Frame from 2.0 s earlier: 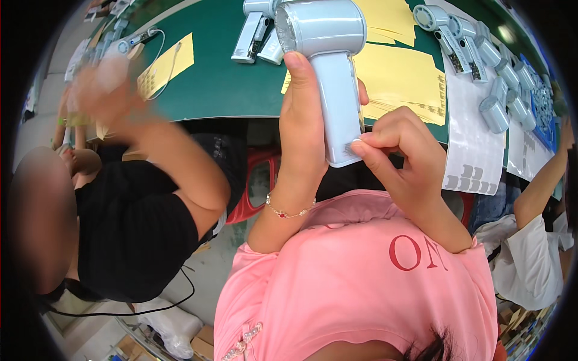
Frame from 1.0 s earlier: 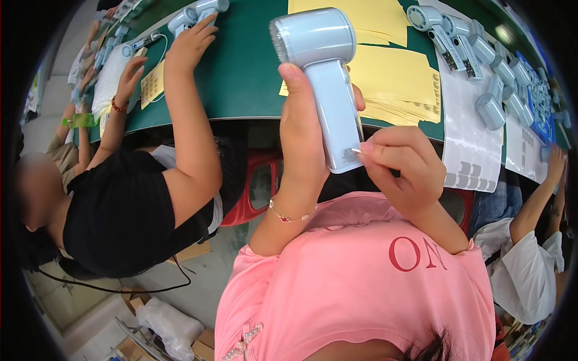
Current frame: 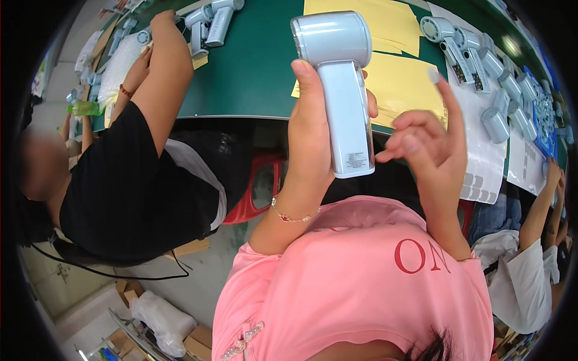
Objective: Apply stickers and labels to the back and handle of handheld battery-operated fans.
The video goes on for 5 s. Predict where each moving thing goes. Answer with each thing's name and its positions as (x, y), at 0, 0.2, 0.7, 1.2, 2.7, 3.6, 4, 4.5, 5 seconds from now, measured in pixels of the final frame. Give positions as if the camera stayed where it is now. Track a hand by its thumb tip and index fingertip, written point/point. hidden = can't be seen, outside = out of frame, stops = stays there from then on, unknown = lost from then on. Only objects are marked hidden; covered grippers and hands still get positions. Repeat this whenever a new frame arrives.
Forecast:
light blue handheld fan: (341, 88) (345, 88) (318, 60) (331, 56) (403, 84) (403, 84) (394, 90) stops
small piece of transfer tape: (433, 76) (409, 71) (377, 70) (367, 62) hidden hidden hidden (350, 71) (350, 71)
translucent gray sticker: hidden hidden hidden hidden hidden (429, 175) (424, 140) stops
left hand: (282, 62)/(361, 68) (293, 59)/(367, 75) (303, 43)/(320, 61) (331, 46)/(326, 67) (382, 52)/(419, 77) (395, 57)/(418, 81) (384, 64)/(413, 82) stops
right hand: (401, 136)/(433, 81) (377, 151)/(410, 77) (382, 66)/(382, 67) (372, 58)/(376, 61) (472, 183)/(477, 172) (439, 180)/(443, 172) (428, 146)/(431, 135) stops

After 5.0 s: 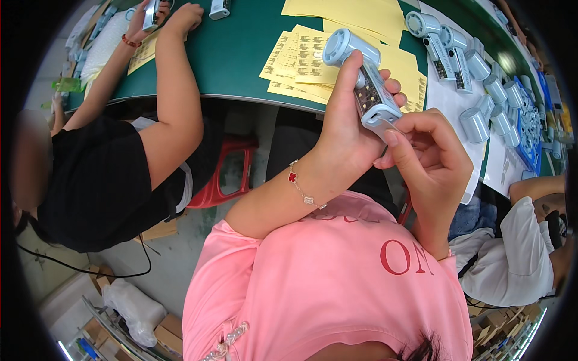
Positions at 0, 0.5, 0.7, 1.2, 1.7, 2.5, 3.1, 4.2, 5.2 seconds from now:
light blue handheld fan: (364, 79) (361, 81) (367, 80) (364, 80) (364, 82) (364, 84) (365, 88) (304, 25) (245, 13)
light blue handheld fan: (432, 43) (432, 43) (432, 43) (432, 43) (432, 43) (432, 43) (432, 43) (432, 43) (382, 69)
left hand: (351, 51)/(384, 74) (349, 51)/(381, 74) (352, 52)/(384, 75) (350, 52)/(382, 75) (348, 54)/(381, 75) (350, 58)/(382, 77) (352, 59)/(385, 79) (314, 22)/(321, 37) (380, 46)/(404, 69)
right hand: (389, 135)/(397, 127) (387, 136)/(395, 127) (391, 141)/(398, 131) (388, 140)/(397, 131) (387, 140)/(396, 132) (389, 137)/(398, 133) (394, 136)/(399, 135) (394, 101)/(385, 78) (407, 123)/(415, 99)

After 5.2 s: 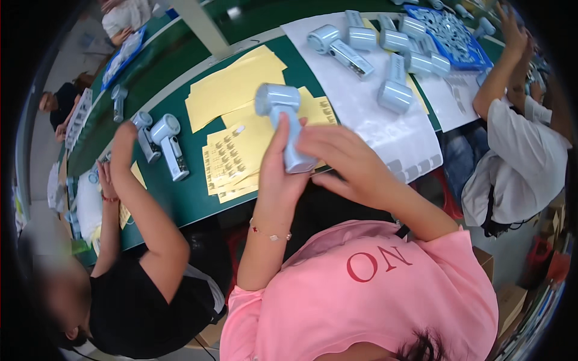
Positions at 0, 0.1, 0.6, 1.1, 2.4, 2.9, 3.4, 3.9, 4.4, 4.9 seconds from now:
light blue handheld fan: (287, 125) (267, 124) (366, 126) (379, 116) (239, 157) (255, 167) (248, 181) (244, 188) (240, 197) (233, 201)
translucent gray sticker: hidden hidden hidden hidden (308, 209) (282, 238) (290, 196) (291, 200) (293, 201) (287, 197)
left hand: (269, 112)/(303, 111) (247, 121)/(285, 122) (365, 126)/(361, 143) (386, 129)/(362, 137) (240, 142)/(271, 132) (254, 148)/(273, 133) (234, 147)/(262, 130) (235, 147)/(262, 130) stops
right hand: (332, 156)/(319, 138) (409, 154)/(410, 146) (435, 166)/(434, 158) (436, 163)/(437, 156) (318, 205)/(315, 196) (292, 225)/(287, 220) (298, 198)/(299, 191) (299, 200)/(300, 194) (300, 201)/(303, 196) (293, 198)/(301, 193)

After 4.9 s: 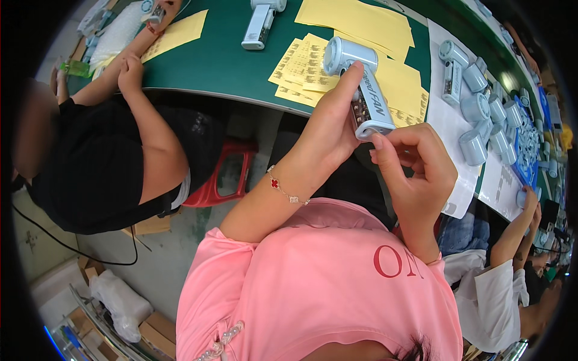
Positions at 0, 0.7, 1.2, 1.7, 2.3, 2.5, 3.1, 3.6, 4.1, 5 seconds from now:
light blue handheld fan: (362, 88) (364, 92) (321, 57) outside outside outside outside outside hidden hidden
light blue handheld fan: (452, 70) (452, 70) (452, 70) (452, 70) (452, 70) (452, 70) (448, 66) (432, 78) (366, 95) (349, 78)
left hand: (356, 60)/(374, 67) (346, 66)/(370, 76) (326, 51)/(354, 63) (275, 2)/outside (333, 91)/(341, 79) (336, 106)/(342, 95) (354, 130)/(356, 119) (409, 62)/(431, 88) (364, 97)/(368, 89) (343, 82)/(355, 86)
right hand: (376, 140)/(387, 140) (374, 138)/(434, 105) (359, 115)/(356, 81) outside (473, 86)/(477, 85) (476, 85)/(482, 79) (428, 87)/(445, 79) (423, 141)/(441, 109) (489, 99)/(500, 84) (476, 197)/(479, 196)

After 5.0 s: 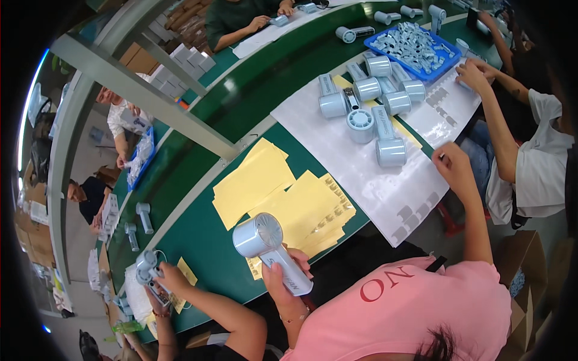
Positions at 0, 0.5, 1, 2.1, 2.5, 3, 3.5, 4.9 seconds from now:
light blue handheld fan: (272, 254) (366, 255) (386, 233) (389, 230) (380, 239) (258, 271) (280, 267) (284, 273)
translucent gray sticker: hidden hidden hidden hidden hidden (356, 311) (315, 302) (319, 286)
left hand: (271, 264)/(283, 245) (367, 259)/(368, 243) (385, 233)/(389, 218) (390, 230)/(392, 216) (382, 239)/(384, 223) (242, 261)/(260, 235) (272, 253)/(299, 227) (267, 257)/(292, 241)
right hand: (439, 155)/(440, 151) (432, 200)/(431, 193) (431, 197)/(429, 187) (433, 195)/(432, 185) (442, 196)/(443, 193) (361, 303)/(354, 300) (325, 293)/(320, 293) (325, 287)/(324, 281)

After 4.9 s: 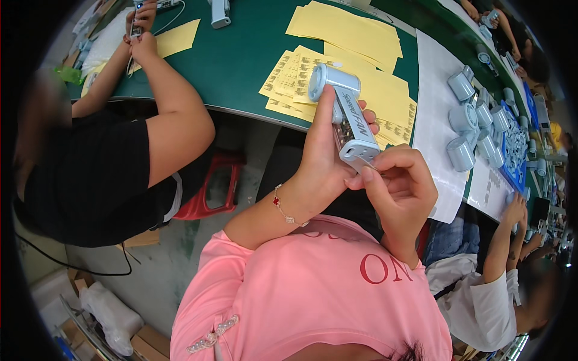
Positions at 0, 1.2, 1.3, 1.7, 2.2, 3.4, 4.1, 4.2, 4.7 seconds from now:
light blue handheld fan: (346, 114) (347, 115) (347, 115) (345, 113) hidden (336, 115) (291, 43) (317, 49) (309, 53)
right hand: (365, 170)/(377, 164) (369, 163)/(378, 160) (370, 163)/(378, 160) (365, 160)/(378, 157) (366, 158)/(379, 159) (362, 160)/(365, 132) (362, 78)/(362, 74) (350, 73)/(353, 69) (343, 80)/(346, 77)

